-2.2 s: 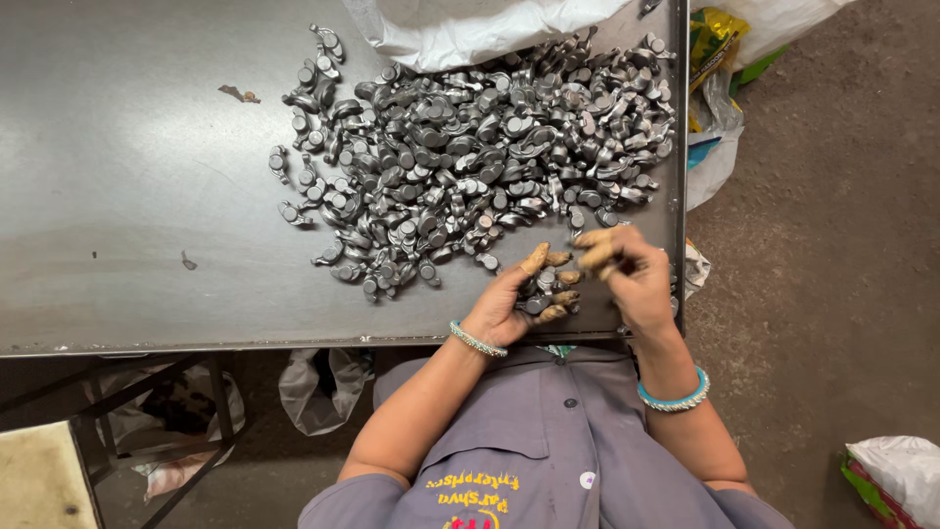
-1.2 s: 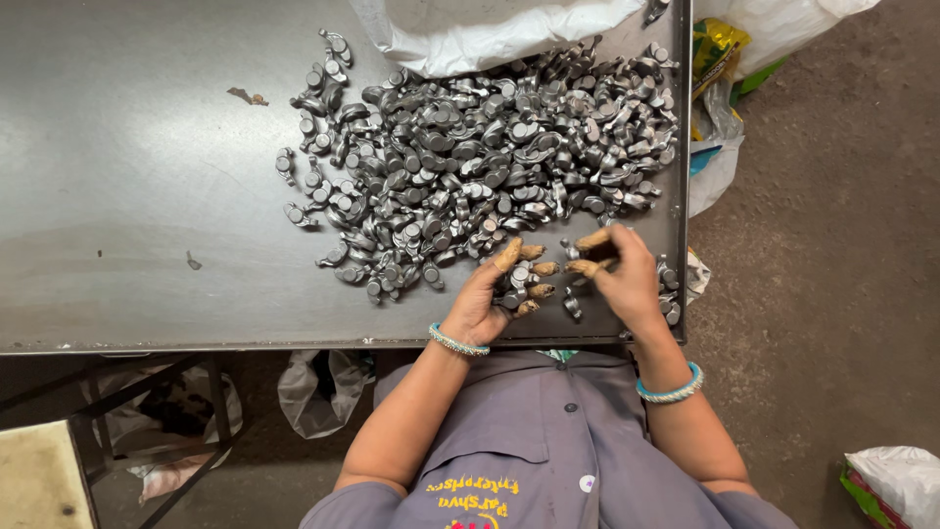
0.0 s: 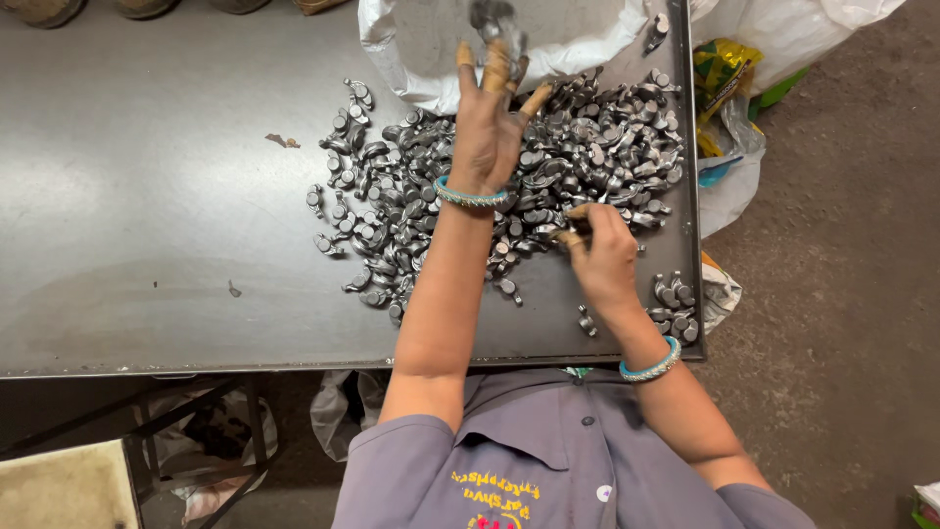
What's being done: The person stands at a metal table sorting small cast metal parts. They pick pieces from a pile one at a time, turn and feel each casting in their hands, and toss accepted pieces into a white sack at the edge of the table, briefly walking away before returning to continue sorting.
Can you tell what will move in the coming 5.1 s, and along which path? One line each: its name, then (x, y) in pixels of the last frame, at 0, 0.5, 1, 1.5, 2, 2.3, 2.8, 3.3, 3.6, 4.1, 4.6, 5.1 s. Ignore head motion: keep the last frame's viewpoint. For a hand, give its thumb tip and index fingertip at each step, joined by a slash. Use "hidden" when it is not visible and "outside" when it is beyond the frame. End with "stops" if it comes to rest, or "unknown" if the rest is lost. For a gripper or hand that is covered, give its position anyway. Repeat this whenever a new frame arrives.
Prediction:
small metal casting: (573, 228) (580, 265) (544, 292) hidden hidden hidden hidden hidden hidden hidden hidden hidden
small metal casting: hidden hidden hidden hidden (556, 256) (571, 255) (573, 286) hidden hidden hidden hidden hidden
handful of metal castings: hidden hidden hidden hidden hidden hidden (540, 321) (501, 316) (493, 313) (500, 313) (529, 321) (473, 312)
small metal casting: hidden hidden hidden hidden hidden hidden (532, 258) (532, 258) (545, 266) (592, 266) hidden hidden
left hand: (511, 70)/(490, 34) (569, 272)/(568, 250) (531, 267)/(551, 275) (494, 312)/(481, 290) (518, 320)/(496, 293) (562, 317)/(539, 291) (545, 288)/(558, 290) (499, 286)/(513, 287) (498, 294)/(506, 287) (509, 295)/(516, 289) (509, 280)/(544, 291) (496, 305)/(492, 291)
right hand: (565, 234)/(576, 215) (605, 254)/(604, 245) (581, 317)/(577, 297) (554, 307)/(547, 283) (566, 271)/(561, 256) (599, 262)/(599, 245) (600, 277)/(593, 268) (535, 274)/(539, 248) (548, 273)/(560, 254) (608, 269)/(587, 260) (569, 280)/(559, 262) (571, 275)/(573, 253)

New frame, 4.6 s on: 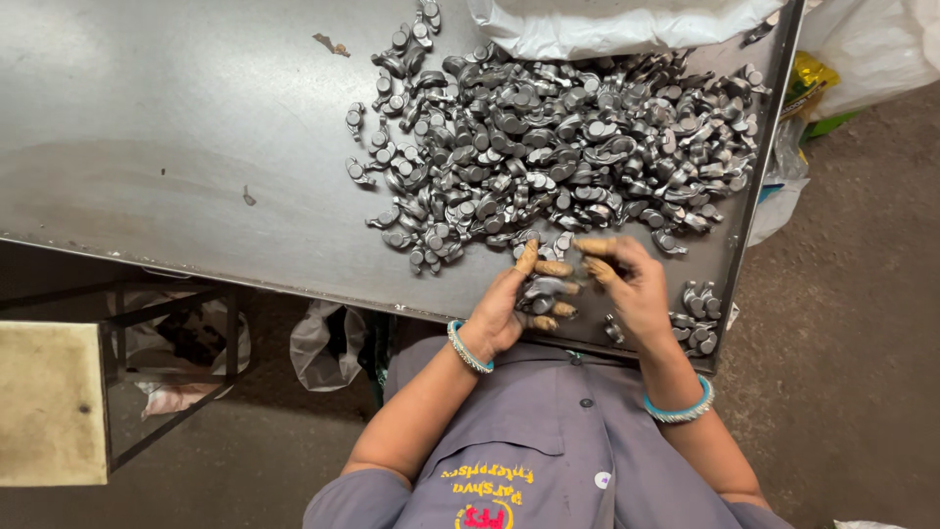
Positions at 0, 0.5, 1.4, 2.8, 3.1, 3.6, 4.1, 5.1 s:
handful of metal castings: (539, 297) (485, 276) (514, 273) (494, 280) (491, 281) (504, 283) (517, 222) hidden
small metal casting: hidden hidden hidden (537, 250) (544, 250) (569, 267) hidden hidden
left hand: (529, 252)/(561, 271) (511, 274)/(509, 259) (506, 234)/(534, 249) (505, 265)/(516, 233) (505, 270)/(513, 233) (516, 266)/(529, 244) (514, 178)/(541, 188) (543, 270)/(549, 257)
right hand: (589, 266)/(583, 245) (590, 261)/(598, 240) (585, 264)/(559, 239) (547, 278)/(560, 257) (542, 262)/(553, 236) (575, 274)/(573, 255) (553, 260)/(548, 225) (607, 279)/(588, 256)

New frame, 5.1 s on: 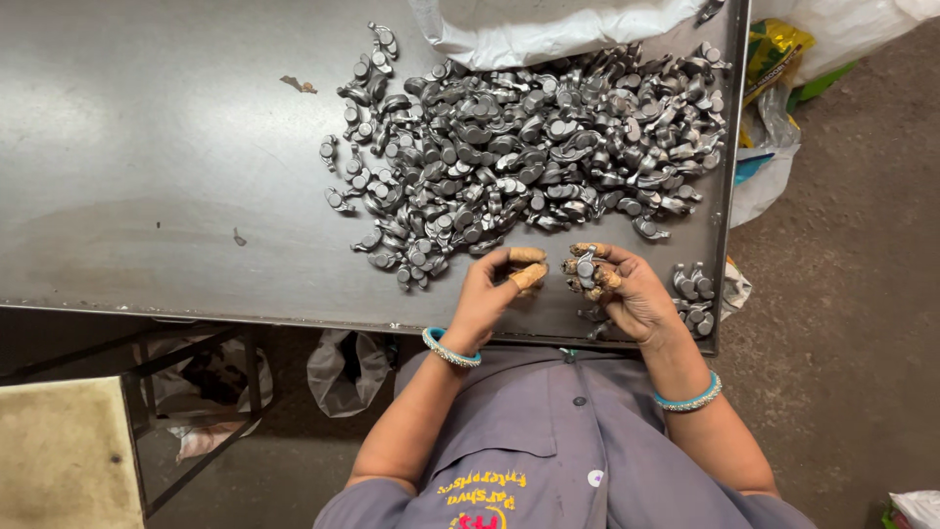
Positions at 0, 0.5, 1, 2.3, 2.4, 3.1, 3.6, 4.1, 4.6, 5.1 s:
small metal casting: hidden (541, 220) (576, 262) hidden hidden hidden hidden hidden hidden hidden
small metal casting: hidden hidden hidden (606, 258) (606, 261) (581, 268) hidden hidden hidden hidden
handful of metal castings: hidden hidden hidden (526, 276) (529, 278) (540, 292) (505, 271) (515, 277) (540, 288) (530, 280)
small metal casting: hidden hidden hidden hidden hidden hidden (555, 265) (593, 262) (583, 271) hidden
left hand: (537, 272)/(542, 257) (513, 269)/(509, 258) (500, 270)/(491, 246) (556, 281)/(547, 247) (565, 281)/(554, 247) (554, 270)/(562, 274) (497, 231)/(519, 243) (509, 237)/(531, 253) (540, 250)/(559, 254) (525, 242)/(545, 246)
right hand: (602, 272)/(582, 251) (545, 238)/(541, 213) (588, 269)/(594, 241) (611, 254)/(621, 230) (626, 257)/(634, 231) (601, 269)/(596, 250) (550, 284)/(556, 247) (605, 258)/(595, 240) (598, 259)/(588, 255) (598, 202)/(605, 187)

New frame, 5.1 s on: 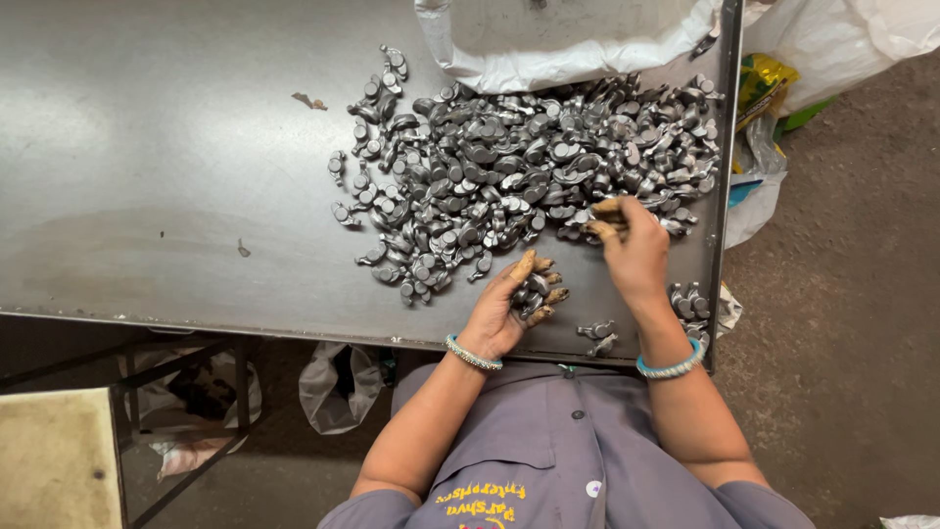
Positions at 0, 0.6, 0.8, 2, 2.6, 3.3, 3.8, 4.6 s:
small metal casting: (599, 225) (592, 252) (581, 273) hidden hidden hidden hidden hidden
small metal casting: hidden hidden hidden hidden hidden (593, 242) (587, 271) (687, 286)
left hand: (524, 259)/(543, 264) (537, 265)/(558, 262) (535, 267)/(553, 261) (546, 291)/(547, 282) (537, 264)/(558, 277) (515, 263)/(536, 269) (523, 270)/(541, 274) (514, 267)/(532, 274)
right hand: (595, 222)/(603, 208) (612, 262)/(606, 243) (611, 277)/(604, 257) (591, 263)/(594, 246) (578, 278)/(572, 262) (609, 245)/(614, 215) (606, 279)/(592, 249) (679, 301)/(678, 284)

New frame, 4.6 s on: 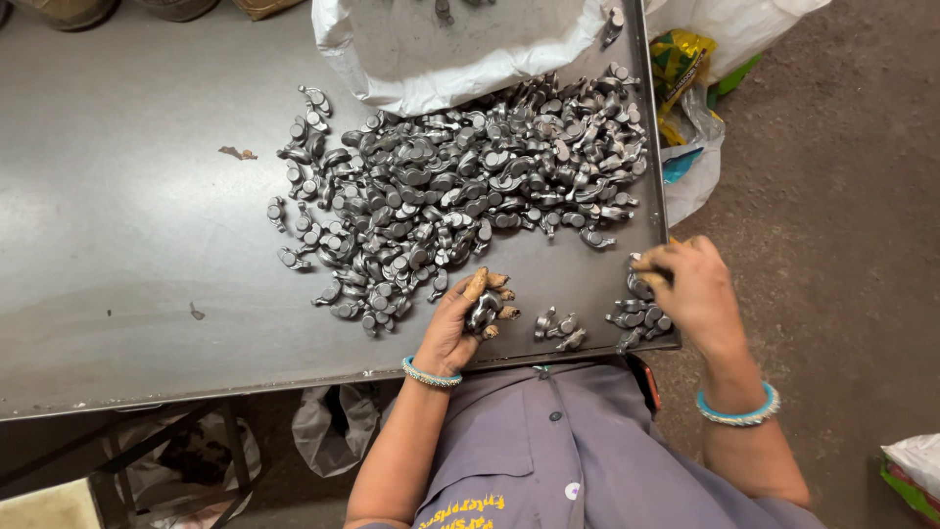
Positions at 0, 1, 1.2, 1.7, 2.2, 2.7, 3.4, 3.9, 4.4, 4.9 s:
handful of metal castings: (483, 310) (500, 314) (518, 313) (474, 38) hidden hidden hidden hidden hidden hidden
small metal casting: (596, 238) (578, 255) (539, 301) hidden hidden hidden hidden hidden hidden hidden
small metal casting: hidden hidden hidden (546, 252) (550, 265) (546, 284) hidden hidden hidden hidden
small metal casting: hidden hidden hidden hidden hidden hidden hidden (553, 252) (574, 265) (557, 287)
small metal casting: hidden hidden hidden hidden hidden hidden hidden (464, 280) (517, 269) (519, 270)
left hand: (478, 277)/(499, 280) (496, 278)/(520, 278) (505, 279)/(533, 277) (427, 25)/outside (539, 273)/(531, 242) (516, 284)/(519, 278) (477, 299)/(456, 279) (476, 301)/(459, 280) (513, 287)/(510, 271) (511, 285)/(508, 270)
right hand: (643, 279)/(639, 263) (594, 249)/(576, 247) (556, 278)/(547, 267) (548, 260)/(553, 240) (559, 274)/(564, 250) (568, 278)/(565, 267) (505, 227)/(489, 212) (573, 260)/(567, 225) (590, 266)/(573, 240) (576, 292)/(566, 279)

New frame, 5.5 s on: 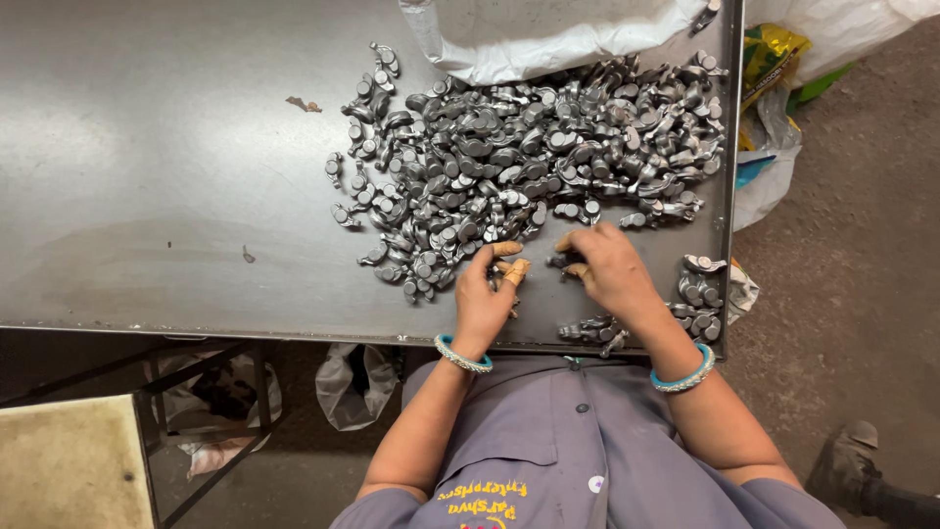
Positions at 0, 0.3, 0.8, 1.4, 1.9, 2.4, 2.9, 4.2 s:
small metal casting: (560, 260) (590, 269) hidden hidden hidden hidden hidden hidden
handful of metal castings: (499, 273) (515, 275) (539, 288) (524, 276) (531, 278) (531, 289) (510, 284) outside
left hand: (520, 269)/(514, 251) (534, 269)/(536, 257) (532, 250)/(559, 265) (552, 277)/(531, 218) (555, 285)/(543, 243) (534, 253)/(559, 264) (507, 251)/(527, 257) (586, 61)/(577, 26)
right hand: (574, 269)/(566, 246) (610, 266)/(594, 247) (580, 261)/(575, 237) (611, 262)/(593, 246) (595, 276)/(611, 253) (619, 268)/(605, 256) (548, 236)/(560, 210) (577, 226)/(592, 214)

